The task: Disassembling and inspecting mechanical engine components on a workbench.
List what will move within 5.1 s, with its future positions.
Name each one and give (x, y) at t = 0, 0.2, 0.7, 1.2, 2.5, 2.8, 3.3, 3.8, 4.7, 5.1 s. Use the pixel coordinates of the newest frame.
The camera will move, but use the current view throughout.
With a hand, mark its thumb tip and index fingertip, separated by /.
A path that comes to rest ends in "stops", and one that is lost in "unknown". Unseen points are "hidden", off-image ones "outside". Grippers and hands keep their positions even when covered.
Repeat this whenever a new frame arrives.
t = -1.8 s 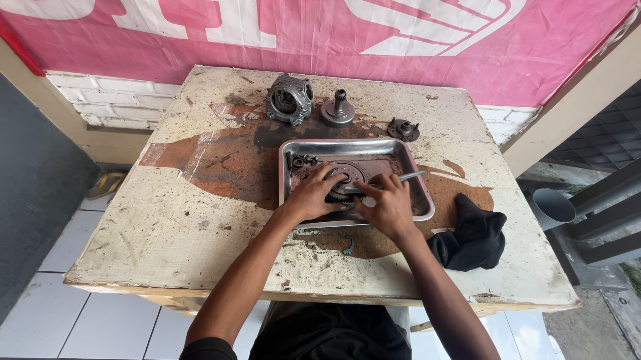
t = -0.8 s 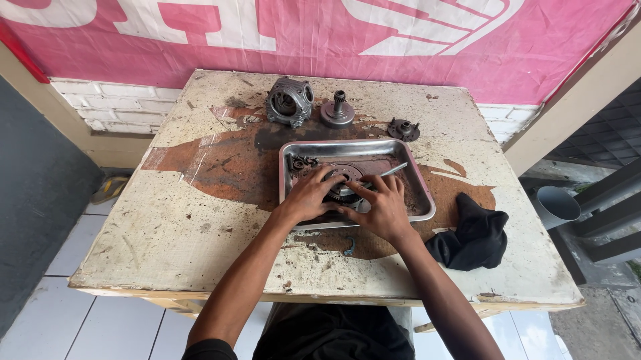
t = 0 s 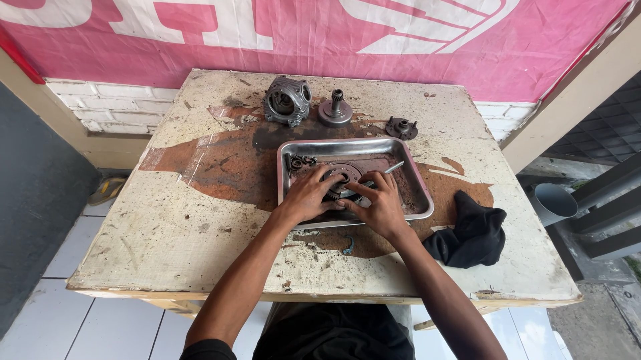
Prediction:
thin metal hand tool: (372, 180) (374, 180) (374, 180) (374, 181) (388, 179) (368, 185) (365, 184) (366, 184) (375, 182) (379, 182)
right hand: (341, 202)/(346, 187) (341, 201)/(347, 187) (342, 204)/(346, 189) (343, 202)/(348, 189) (359, 192)/(360, 184) (340, 203)/(344, 194) (337, 203)/(340, 194) (337, 204)/(341, 195) (344, 200)/(350, 191) (348, 200)/(353, 190)

